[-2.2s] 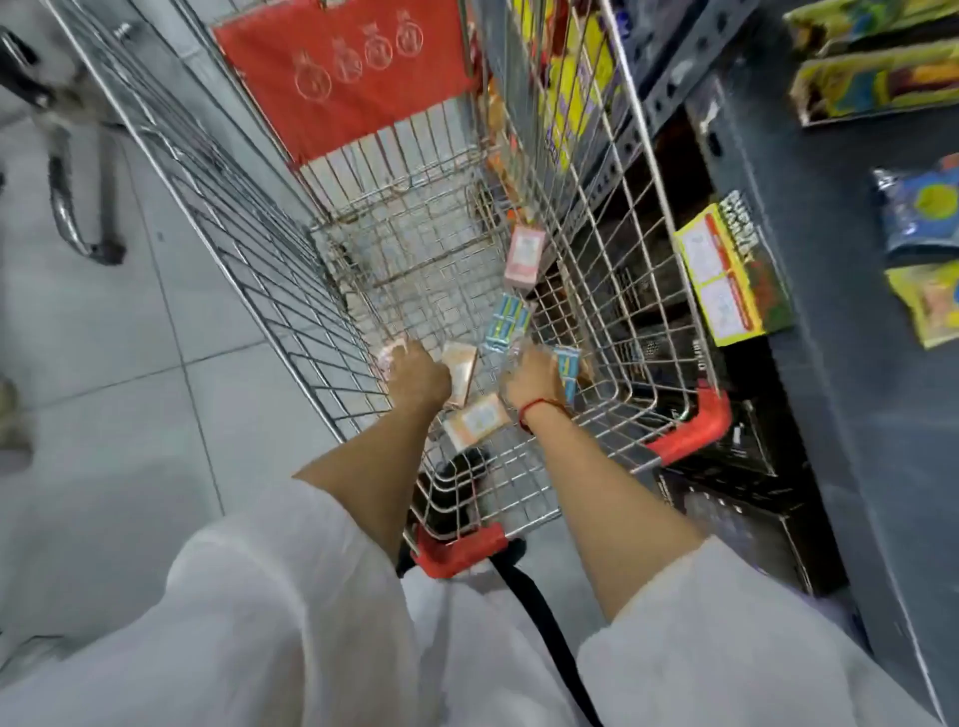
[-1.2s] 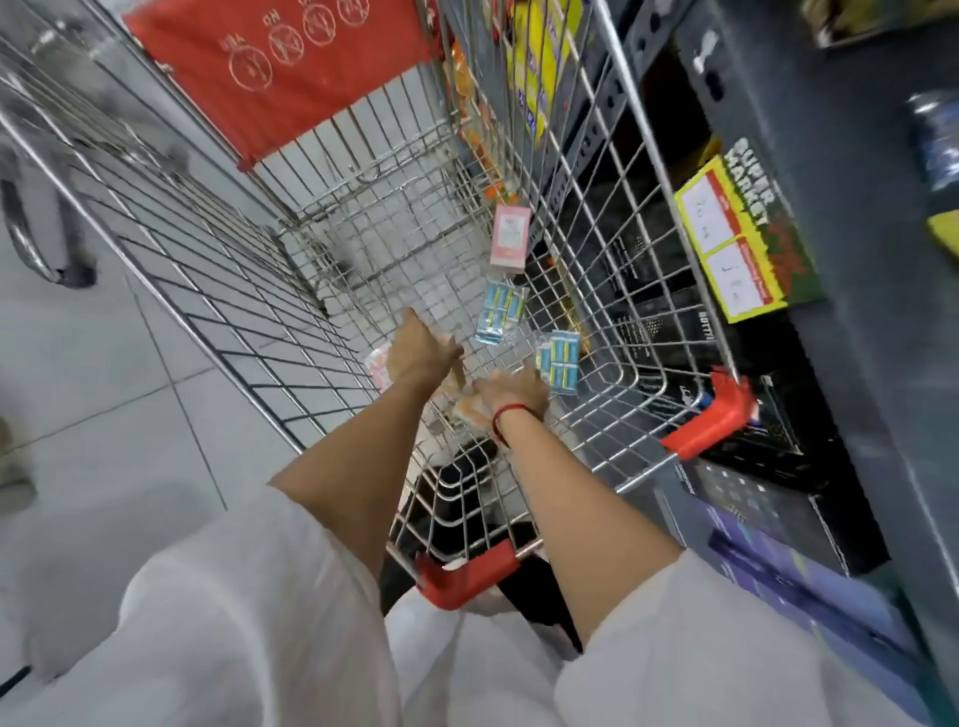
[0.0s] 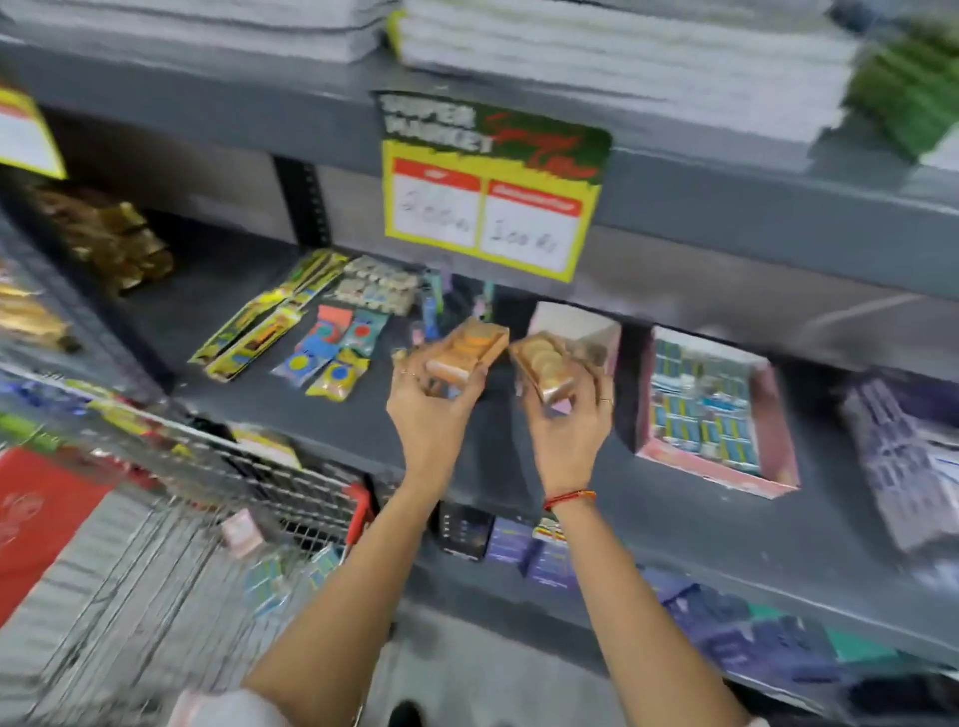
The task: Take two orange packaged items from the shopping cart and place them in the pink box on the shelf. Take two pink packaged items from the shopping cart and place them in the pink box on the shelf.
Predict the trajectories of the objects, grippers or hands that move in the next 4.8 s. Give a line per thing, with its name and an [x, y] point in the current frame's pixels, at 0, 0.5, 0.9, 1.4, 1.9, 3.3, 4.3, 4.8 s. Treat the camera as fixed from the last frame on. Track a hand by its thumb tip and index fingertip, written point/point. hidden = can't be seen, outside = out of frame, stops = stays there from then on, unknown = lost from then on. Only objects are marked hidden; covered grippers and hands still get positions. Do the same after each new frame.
orange packaged item: [466, 351] [553, 341] [555, 339] [545, 343] [546, 361] stops
orange packaged item: [542, 366] [583, 376] [582, 356] [582, 351] [585, 367] stops
pink packaged item: [183, 718] [183, 718] [183, 718] [183, 718] [183, 718] [230, 713] [225, 674] [222, 655]
pink packaged item: [241, 532] [241, 532] [241, 532] [241, 532] [241, 532] [235, 532] [225, 598] [228, 605]
left hand: [478, 368]/[451, 347] [557, 384]/[545, 351] [544, 362]/[553, 339] [537, 366]/[536, 354] [296, 430]/[293, 414] [212, 695]/[161, 723] [229, 693]/[187, 686] [205, 636]/[188, 634]
right hand: [527, 385]/[559, 365] [557, 402]/[593, 362] [567, 382]/[593, 344] [586, 380]/[585, 354] [377, 410]/[373, 394] [229, 571]/[238, 529] [234, 590]/[256, 557] [250, 582]/[212, 585]

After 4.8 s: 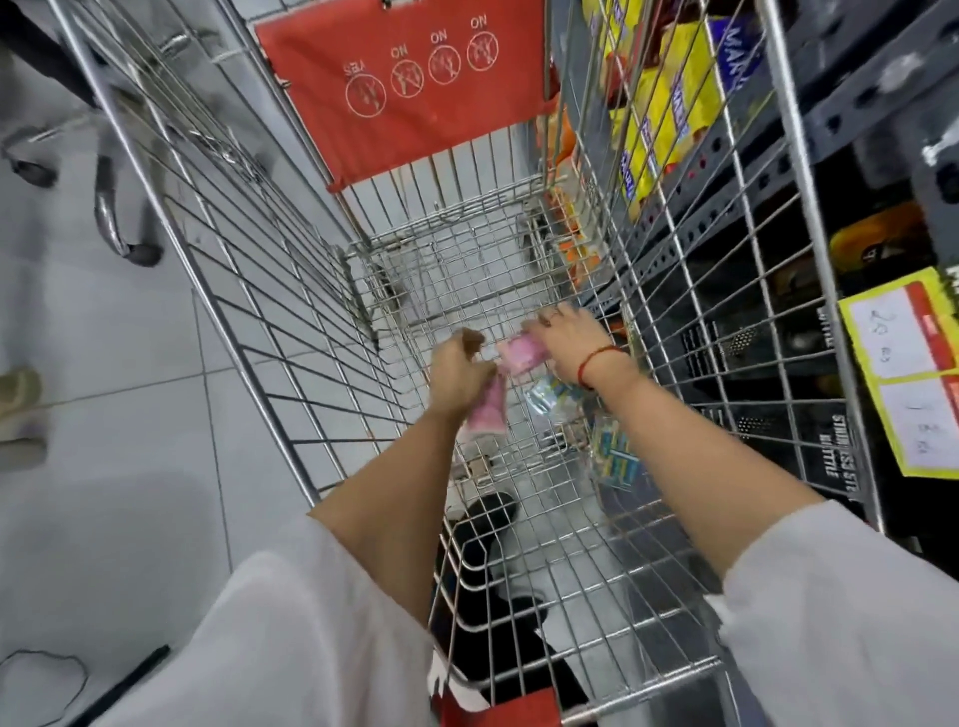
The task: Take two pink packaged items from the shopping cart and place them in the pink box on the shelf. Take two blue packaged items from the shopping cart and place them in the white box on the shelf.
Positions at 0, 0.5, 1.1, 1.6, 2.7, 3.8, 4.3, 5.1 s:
pink packaged item: [487, 405] [481, 383] [494, 367] outside hidden outside stops
pink packaged item: [521, 354] [535, 349] [603, 333] hidden hidden outside stops
blue striped packet: [614, 453] [614, 453] [614, 453] [614, 453] [614, 453] [614, 453] [625, 435] [623, 427]
left hand: [490, 371]/[479, 345] [506, 412]/[458, 397] [541, 350]/[492, 363] outside/[887, 376] unknown
right hand: [555, 359]/[526, 318] [545, 375]/[557, 323] [573, 362]/[628, 356] unknown

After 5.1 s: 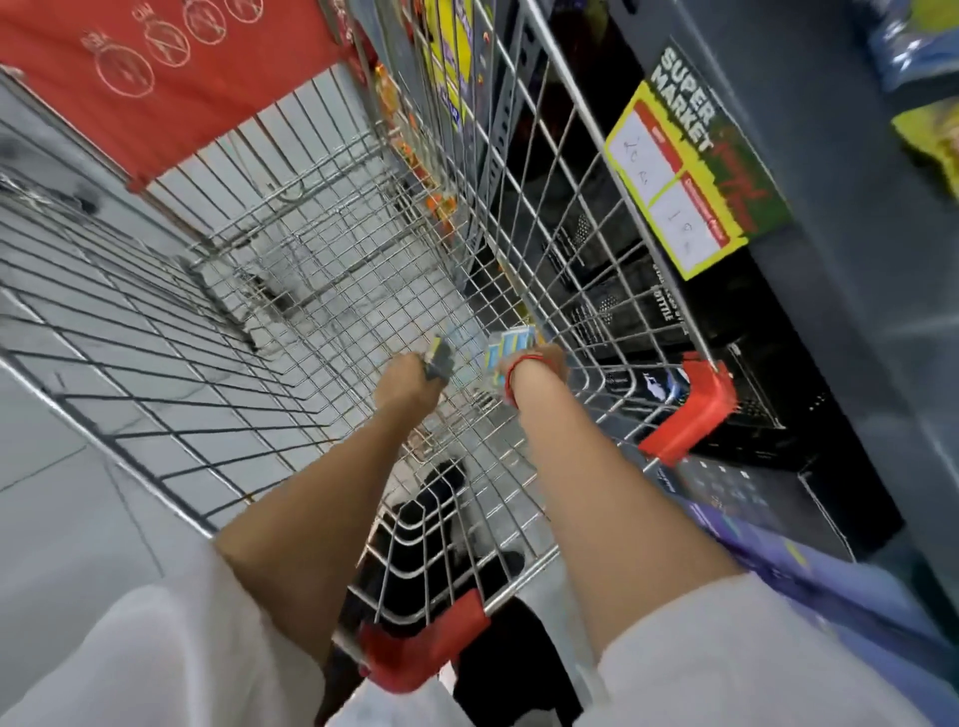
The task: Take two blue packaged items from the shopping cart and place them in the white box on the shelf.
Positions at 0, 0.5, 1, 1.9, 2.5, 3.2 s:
blue striped packet: [437, 358] [418, 340] outside outside outside hidden
blue striped packet: [511, 348] [510, 332] outside outside outside hidden
left hand: [442, 372]/[426, 377] [416, 349]/[418, 353] outside outside outside unknown
right hand: [507, 357]/[520, 366] [497, 356]/[507, 344] outside outside outside unknown

